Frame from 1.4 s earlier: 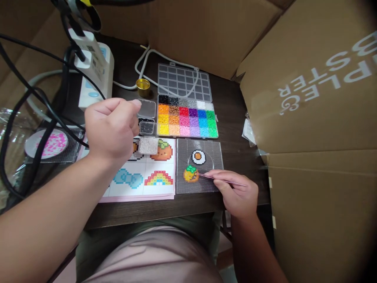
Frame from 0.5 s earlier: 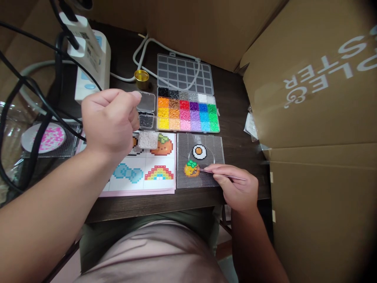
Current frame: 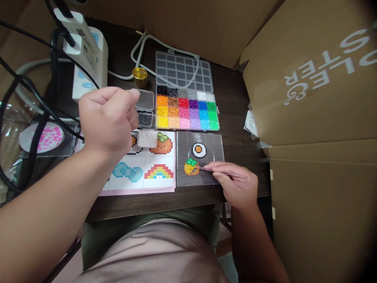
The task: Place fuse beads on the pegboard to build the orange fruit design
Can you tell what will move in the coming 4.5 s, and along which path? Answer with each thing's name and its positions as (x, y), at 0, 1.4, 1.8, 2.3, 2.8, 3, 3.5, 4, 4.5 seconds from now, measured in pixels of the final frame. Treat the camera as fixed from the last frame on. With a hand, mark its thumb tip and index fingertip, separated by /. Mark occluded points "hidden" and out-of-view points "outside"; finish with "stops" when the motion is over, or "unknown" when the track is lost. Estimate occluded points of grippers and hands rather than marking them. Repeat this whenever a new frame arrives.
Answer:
pink tweezers: (223, 172) (225, 171) (226, 172) (225, 172) (225, 172) (227, 173) (237, 173) (200, 90) (185, 103)
right hand: (213, 170)/(210, 172) (216, 169)/(213, 172) (216, 169)/(212, 172) (215, 170)/(212, 172) (215, 170)/(213, 172) (216, 170)/(214, 171) (227, 171)/(230, 169) (190, 92)/(187, 91) (174, 103)/(172, 106)

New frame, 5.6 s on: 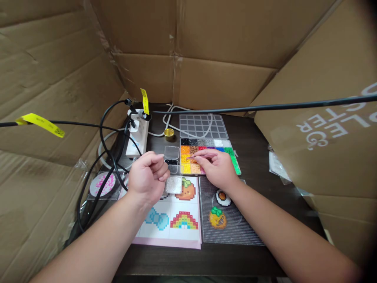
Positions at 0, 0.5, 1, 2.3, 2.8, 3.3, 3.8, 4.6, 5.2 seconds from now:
pink tweezers: (202, 156) (210, 151) (222, 169) (219, 166) (219, 165) (219, 165) (239, 160) (261, 237) (257, 232)
left hand: (165, 157)/(146, 167) (171, 157)/(154, 169) (190, 167)/(194, 177) (189, 168)/(196, 175) (188, 167)/(194, 174) (188, 167)/(195, 173) (185, 162)/(194, 170) (185, 162)/(187, 169) (186, 162)/(187, 170)
right hand: (195, 156)/(193, 157) (202, 153)/(198, 154) (210, 169)/(209, 169) (213, 166)/(213, 163) (213, 165)/(211, 163) (212, 165)/(212, 163) (235, 159)/(233, 157) (250, 233)/(245, 231) (246, 227)/(241, 228)

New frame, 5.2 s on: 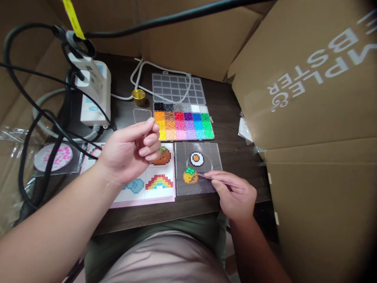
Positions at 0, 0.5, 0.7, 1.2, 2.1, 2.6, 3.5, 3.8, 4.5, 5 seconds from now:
pink tweezers: (220, 181) (220, 180) (220, 181) (221, 181) (245, 140) (177, 117) (175, 119) (176, 120) (175, 119) (178, 117)
left hand: (154, 122)/(155, 130) (153, 123)/(155, 131) (154, 123)/(156, 131) (152, 123)/(153, 131) (137, 113)/(122, 141) (132, 113)/(118, 139) (133, 112)/(119, 140) stops
right hand: (212, 179)/(208, 180) (211, 179)/(207, 179) (211, 180)/(207, 179) (211, 179)/(207, 178) (226, 140)/(224, 132) (167, 118)/(164, 117) (168, 120)/(165, 121) stops

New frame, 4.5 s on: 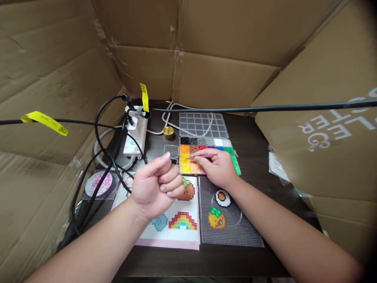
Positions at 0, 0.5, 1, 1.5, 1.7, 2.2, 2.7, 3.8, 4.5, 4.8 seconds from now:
pink tweezers: (202, 156) (204, 154) (289, 164) (265, 244) (261, 240) (258, 237) (257, 236) (258, 234) (268, 224) (242, 193)
right hand: (194, 156)/(191, 157) (196, 155)/(193, 156) (266, 159)/(266, 157) (253, 239)/(248, 240) (250, 235)/(244, 234) (247, 232)/(241, 231) (247, 231)/(241, 230) (247, 232)/(243, 232) (256, 220)/(252, 214) unknown

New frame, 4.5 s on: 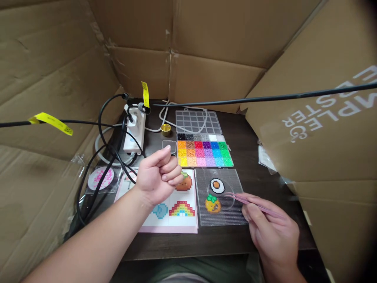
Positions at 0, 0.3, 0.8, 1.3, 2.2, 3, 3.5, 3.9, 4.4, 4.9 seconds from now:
pink tweezers: (256, 205) (234, 180) (202, 145) (198, 148) (197, 147) (212, 141) (273, 207) (251, 216) (248, 215) (247, 214)

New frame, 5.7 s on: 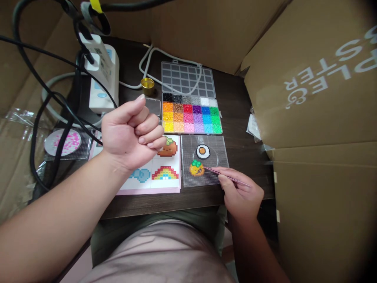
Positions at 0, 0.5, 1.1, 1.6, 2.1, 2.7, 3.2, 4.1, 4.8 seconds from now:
pink tweezers: (228, 175) (230, 176) (204, 103) (186, 112) (189, 108) (188, 109) (186, 110) (266, 152) (228, 177)
right hand: (220, 174)/(216, 172) (222, 175)/(217, 173) (192, 104)/(188, 104) (177, 114)/(173, 116) (180, 109)/(176, 111) (178, 110)/(175, 112) (177, 111)/(174, 113) (246, 150)/(250, 149) (219, 174)/(214, 172)

